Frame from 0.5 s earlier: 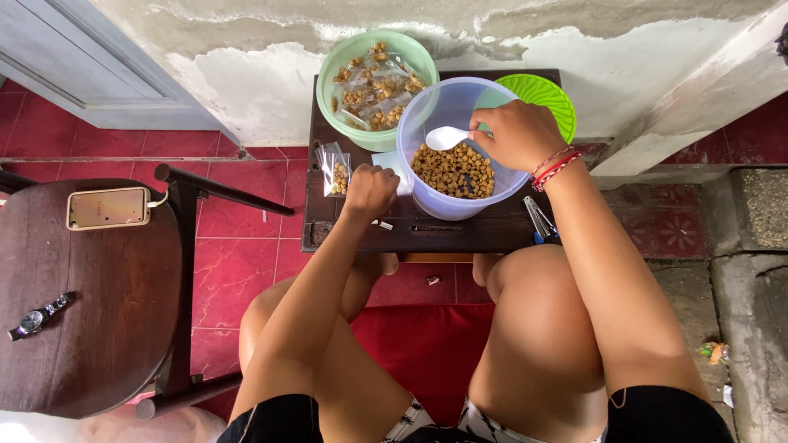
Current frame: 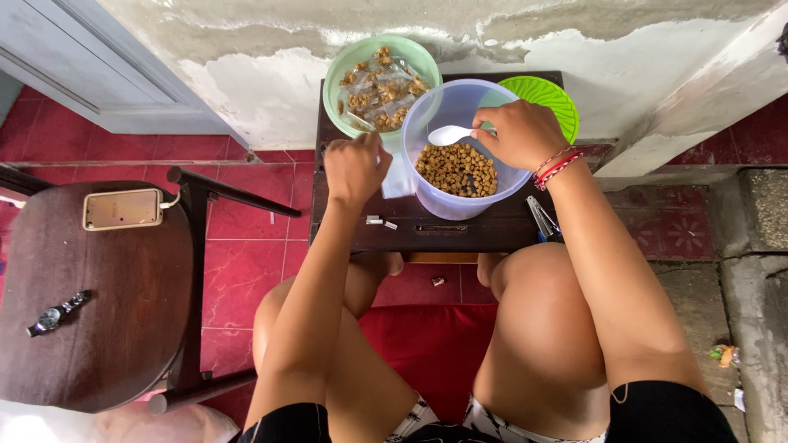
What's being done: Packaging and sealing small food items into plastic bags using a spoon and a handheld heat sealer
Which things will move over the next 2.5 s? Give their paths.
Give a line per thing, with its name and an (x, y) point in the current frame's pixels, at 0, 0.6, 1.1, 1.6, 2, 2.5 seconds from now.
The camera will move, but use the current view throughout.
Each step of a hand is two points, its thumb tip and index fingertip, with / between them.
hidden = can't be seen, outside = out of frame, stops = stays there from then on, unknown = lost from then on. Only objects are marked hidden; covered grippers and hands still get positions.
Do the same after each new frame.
white plastic spoon: (463, 133) (504, 64) (551, 50) (555, 41) (586, 40) (571, 48)
small empty clear plastic bag: (389, 170) (440, 116) (496, 93) (497, 71) (509, 65) (507, 76)
left hand: (378, 152)/(375, 150) (459, 105)/(456, 105) (506, 94)/(490, 98) (496, 88)/(502, 84) (490, 80)/(498, 72) (486, 83)/(493, 80)
right hand: (481, 132)/(479, 134) (496, 90)/(499, 90) (516, 96)/(518, 91) (514, 83)/(514, 82) (545, 70)/(544, 55) (544, 71)/(534, 70)

